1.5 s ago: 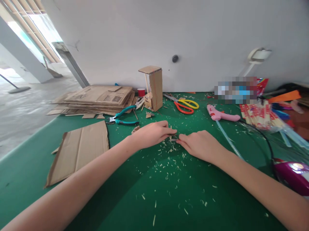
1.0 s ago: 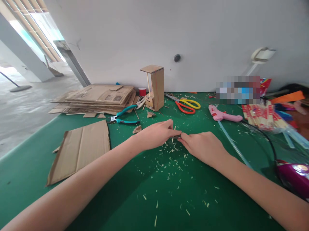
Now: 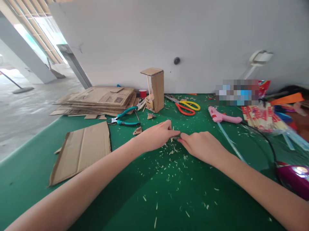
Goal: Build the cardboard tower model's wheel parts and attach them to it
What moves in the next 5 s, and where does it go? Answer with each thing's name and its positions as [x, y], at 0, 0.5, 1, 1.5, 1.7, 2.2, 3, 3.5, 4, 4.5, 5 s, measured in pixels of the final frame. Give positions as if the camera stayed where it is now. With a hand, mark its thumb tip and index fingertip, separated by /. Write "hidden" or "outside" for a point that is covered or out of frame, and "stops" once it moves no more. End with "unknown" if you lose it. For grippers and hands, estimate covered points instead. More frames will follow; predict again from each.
slim metal craft knife: [177, 139] [177, 140] [176, 140] [176, 139] [175, 138] [177, 139] [177, 139] [177, 140] [175, 140] [175, 142] [176, 147]
left hand: [168, 134]/[180, 134] [171, 135]/[178, 133] [167, 135]/[173, 134] [167, 136]/[172, 135] [167, 136]/[173, 135] [167, 135]/[173, 135] [167, 135]/[175, 135] [164, 138]/[168, 136] stops
right hand: [181, 141]/[186, 142] [181, 141]/[187, 143] [179, 141]/[185, 143] [178, 140]/[184, 141] [178, 140]/[182, 140] [179, 139]/[185, 145] [180, 140]/[187, 143] [179, 140]/[185, 143] [178, 140]/[184, 143] [178, 142]/[184, 144] [179, 145]/[188, 152]

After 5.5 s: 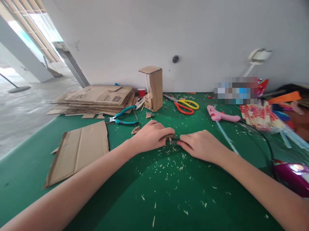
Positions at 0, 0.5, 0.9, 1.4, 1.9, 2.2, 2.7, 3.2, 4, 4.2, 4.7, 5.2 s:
cardboard wheel with stick axle: [169, 137] [172, 138] [172, 139] [170, 138] [169, 138] [168, 138] [168, 139] [167, 133] [164, 129] [164, 129] [177, 134] [172, 142]
slim metal craft knife: [176, 142] [178, 141] [177, 146] [177, 142] [176, 144] [176, 141] [175, 142] [177, 140] [186, 131] [188, 128] [193, 130] [201, 133]
left hand: [164, 137]/[172, 135] [168, 138]/[180, 136] [171, 140]/[181, 137] [166, 138]/[175, 137] [166, 139]/[173, 140] [165, 139]/[173, 139] [165, 140]/[173, 140] [163, 135]/[170, 134] [160, 132]/[166, 116] [160, 132]/[166, 117] [173, 136]/[174, 124] [170, 135]/[169, 138]
right hand: [179, 142]/[186, 145] [181, 140]/[186, 142] [181, 145]/[187, 148] [180, 142]/[187, 145] [178, 144]/[186, 147] [178, 142]/[185, 145] [178, 144]/[185, 147] [180, 141]/[187, 145] [187, 133]/[190, 134] [191, 130]/[190, 123] [183, 134]/[178, 130] [181, 142]/[174, 140]

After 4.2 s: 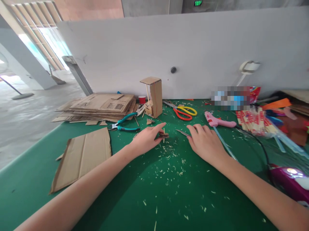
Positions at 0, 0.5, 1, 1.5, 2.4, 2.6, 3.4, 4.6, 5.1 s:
cardboard wheel with stick axle: [164, 135] [176, 140] [171, 147] [171, 148] [174, 145] [175, 140] [182, 139] [198, 122] [192, 106]
slim metal craft knife: [186, 134] [192, 134] [202, 133] stops
cardboard tower model: [154, 98] [154, 98] [154, 98] [154, 98] [154, 98] [154, 98] [155, 97] [163, 117] [161, 117]
red string: hidden hidden hidden hidden hidden hidden hidden [147, 94] [147, 86]
left hand: [161, 138]/[165, 124] [173, 142]/[173, 131] [170, 141]/[169, 144] [172, 139]/[168, 145] [171, 142]/[169, 142] [170, 140]/[169, 141] [155, 89]/[150, 75] [156, 89]/[159, 93] [156, 71]/[161, 69]
right hand: [189, 136]/[188, 129] [181, 140]/[177, 137] [180, 148]/[173, 146] [179, 148]/[173, 146] [182, 145]/[173, 140] [181, 145]/[176, 133] [181, 145]/[178, 137] [195, 130]/[199, 116] [193, 118]/[193, 95]

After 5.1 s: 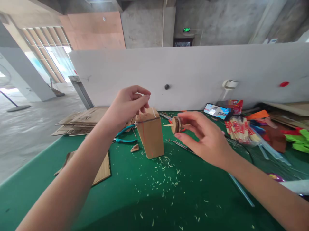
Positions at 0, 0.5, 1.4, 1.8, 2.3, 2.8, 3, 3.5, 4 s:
cardboard wheel with stick axle: [176, 125] [151, 110] [157, 101] [155, 103] stops
small cardboard bracket: [135, 148] [135, 148] [135, 148] [136, 148] [137, 147] [136, 125] [123, 107] [134, 105] [140, 110]
red string: [144, 109] [151, 101] [160, 110] [162, 115] [162, 118] [163, 117] [161, 116] stops
left hand: [150, 99]/[154, 96] [155, 87]/[155, 88] [160, 120]/[162, 115] [143, 146]/[149, 145] [136, 156]/[135, 150] [134, 133]/[136, 129] [127, 113]/[129, 103] [131, 106]/[133, 103] [141, 115]/[139, 109]
right hand: [178, 134]/[176, 118] [154, 117]/[153, 106] [156, 108]/[156, 100] [157, 106]/[154, 97] [157, 107]/[153, 98] [160, 107]/[153, 98] [159, 108]/[153, 99] stops

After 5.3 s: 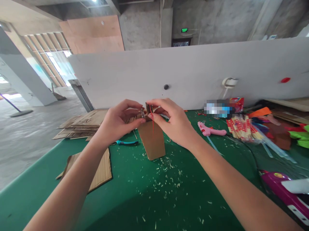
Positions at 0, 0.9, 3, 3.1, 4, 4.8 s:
left hand: [144, 121]/[142, 109] [141, 116]/[147, 103] [144, 117]/[151, 106] stops

